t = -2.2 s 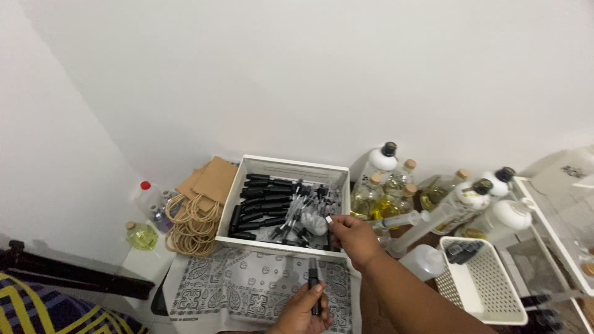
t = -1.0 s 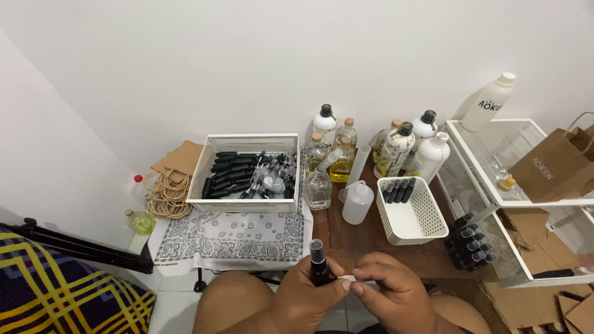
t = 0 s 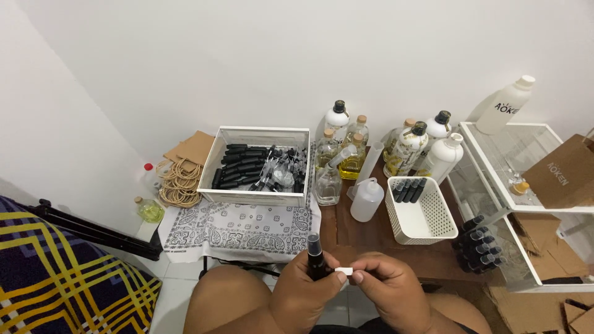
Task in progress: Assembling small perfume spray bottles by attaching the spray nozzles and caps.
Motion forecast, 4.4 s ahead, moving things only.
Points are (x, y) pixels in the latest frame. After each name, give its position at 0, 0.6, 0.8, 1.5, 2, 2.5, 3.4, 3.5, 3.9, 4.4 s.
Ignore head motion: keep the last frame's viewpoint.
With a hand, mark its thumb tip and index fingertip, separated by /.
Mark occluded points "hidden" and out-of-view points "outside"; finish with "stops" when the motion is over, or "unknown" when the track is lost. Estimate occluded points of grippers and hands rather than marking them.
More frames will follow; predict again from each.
small black spray bottle with clear cap: (316, 260) (324, 266) stops
small clear logo sticker: (344, 271) (350, 278) (351, 280) (353, 282) (353, 282) (353, 282) (354, 282) (354, 282) (353, 282) (348, 275)
white sticker backing paper: (344, 271) (350, 278) (351, 280) (353, 282) (353, 282) (353, 282) (354, 282) (354, 282) (353, 282) (348, 275)
left hand: (343, 274)/(335, 267) (352, 280)/(348, 280) (354, 282)/(349, 282) (354, 284)/(348, 281) (355, 285)/(348, 280) (354, 285)/(349, 283) (355, 285)/(348, 281) (355, 285)/(349, 281) (355, 284)/(348, 281) (350, 279)/(344, 275)
right hand: (353, 274)/(349, 271) (355, 280)/(352, 283) (353, 280)/(353, 285) (354, 283)/(355, 287) (356, 283)/(356, 286) (356, 283)/(356, 287) (356, 284)/(356, 287) (355, 284)/(356, 287) (354, 284)/(355, 286) (353, 276)/(354, 275)

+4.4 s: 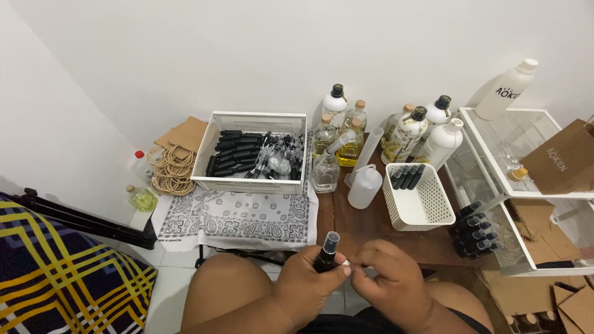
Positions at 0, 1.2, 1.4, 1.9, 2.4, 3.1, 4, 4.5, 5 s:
small clear logo sticker: (347, 263) (346, 257) (346, 256) (344, 262) (358, 230) (366, 225) (367, 218) (359, 220) (355, 219)
white sticker backing paper: (347, 263) (346, 257) (345, 257) (342, 266) (342, 264) (343, 261) (345, 263) (339, 254) (338, 254)
left hand: (349, 267)/(343, 263) (348, 263)/(344, 249) (344, 259)/(341, 252) (341, 257)/(336, 255) (345, 262)/(341, 258) (346, 259)/(340, 259) (347, 262)/(341, 263) (341, 254)/(344, 255) (340, 254)/(338, 255)
right hand: (353, 265)/(354, 264) (347, 265)/(348, 264) (347, 264)/(349, 264) (341, 270)/(348, 270) (347, 268)/(363, 234) (351, 267)/(371, 232) (349, 266)/(373, 227) (343, 261)/(366, 229) (339, 261)/(361, 225)

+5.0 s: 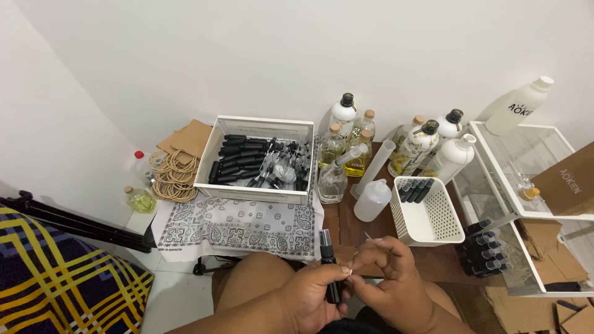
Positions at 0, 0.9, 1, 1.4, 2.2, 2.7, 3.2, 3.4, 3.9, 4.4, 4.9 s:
small clear logo sticker: (368, 237) (363, 244) (363, 244) (362, 248) (367, 248) (371, 247) (376, 245) (372, 243) (380, 238) (378, 241) (386, 247)
white sticker backing paper: (349, 272) (351, 279) (352, 277) (353, 280) (354, 281) (356, 281) (361, 286) stops
left hand: (350, 271)/(348, 271) (355, 282)/(341, 268) (357, 279)/(340, 269) (355, 281)/(342, 268) (354, 282)/(340, 268) (355, 285)/(345, 267) (359, 289)/(345, 272) (367, 289)/(348, 279) (366, 287)/(349, 279) (364, 278)/(349, 275) (365, 280)/(348, 275)
right hand: (351, 279)/(376, 244) (353, 286)/(371, 248) (356, 286)/(372, 248) (354, 286)/(369, 252) (357, 288)/(374, 253) (361, 287)/(378, 254) (365, 288)/(384, 249) (365, 292)/(379, 248) (367, 291)/(385, 244) (366, 289)/(385, 247) (369, 293)/(393, 255)

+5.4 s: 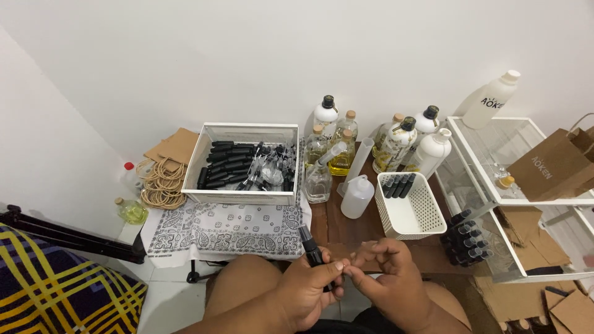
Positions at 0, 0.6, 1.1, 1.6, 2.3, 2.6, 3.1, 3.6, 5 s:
small black spray bottle with clear cap: (315, 257) (318, 258) (327, 254) (329, 250) (328, 243) (324, 244) (322, 247) (325, 247) (299, 262)
small clear logo sticker: (362, 246) (361, 247) (370, 241) (445, 216) (517, 192) (514, 189) (491, 190) (458, 191) (328, 266)
left hand: (344, 263)/(325, 261) (347, 264)/(330, 261) (350, 260)/(337, 260) (351, 256)/(340, 255) (348, 246)/(337, 246) (345, 250)/(334, 247) (343, 249)/(331, 247) (339, 254)/(338, 245) (322, 269)/(310, 261)
right hand: (351, 273)/(373, 251) (350, 273)/(369, 253) (359, 269)/(380, 248) (456, 206)/(481, 200) (512, 192)/(534, 185) (507, 189)/(520, 185) (518, 180)/(528, 175) (458, 205)/(467, 196) (335, 285)/(340, 254)

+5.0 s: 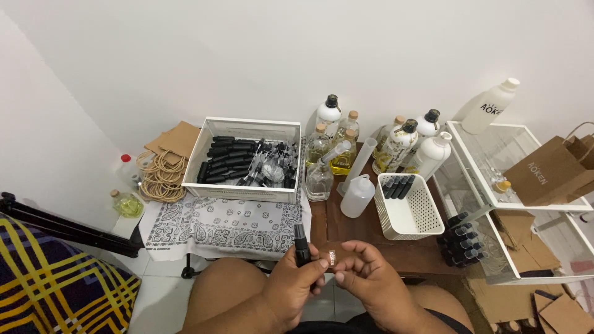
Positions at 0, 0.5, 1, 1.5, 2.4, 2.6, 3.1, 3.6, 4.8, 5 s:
small black spray bottle with clear cap: (303, 253) (310, 258) (313, 257) (328, 264) stops
small clear logo sticker: (331, 258) (339, 253) (346, 253) (330, 281) (332, 278) stops
left hand: (325, 261)/(313, 253) (331, 273)/(324, 258) (332, 269)/(327, 260) (317, 273)/(334, 251) (323, 277)/(336, 251) (323, 278)/(336, 251) (323, 275)/(337, 251) (327, 277)/(337, 253) (326, 272)/(333, 249) (330, 273)/(335, 250)
right hand: (337, 277)/(343, 247) (342, 263)/(347, 253) (352, 260)/(363, 250) (339, 282)/(348, 267) (339, 279)/(352, 268) (338, 279)/(352, 269) (338, 281)/(352, 271) (338, 281)/(352, 272) (338, 277)/(357, 276) (340, 274)/(356, 274)

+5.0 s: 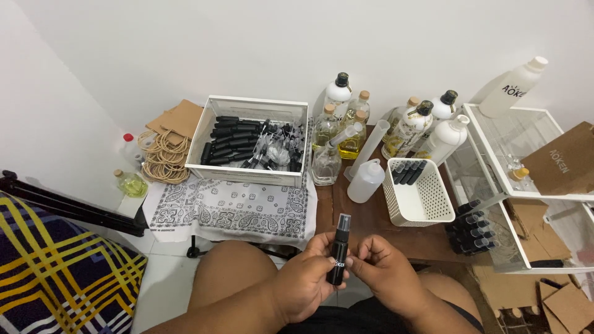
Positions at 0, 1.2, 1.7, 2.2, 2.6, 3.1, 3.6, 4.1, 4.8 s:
small black spray bottle with clear cap: (339, 250) (352, 252) (355, 253) (358, 250) (357, 247) (363, 244) (359, 246) (355, 253) (487, 208)
small clear logo sticker: (339, 263) (348, 267) (351, 267) (354, 261) (351, 258) (353, 258) (354, 258) (341, 263) hidden
left hand: (338, 261)/(342, 237) (343, 262)/(352, 241) (350, 260)/(357, 240) (354, 251)/(362, 236) (353, 251)/(357, 237) (361, 256)/(360, 235) (354, 252)/(361, 237) (346, 274)/(349, 243) (286, 236)/(287, 239)
right hand: (347, 261)/(364, 262) (355, 269)/(339, 249) (358, 270)/(344, 263) (359, 260)/(346, 257) (353, 264)/(342, 249) (359, 261)/(349, 256) (360, 258)/(348, 255) (357, 250)/(353, 249) (481, 211)/(485, 202)

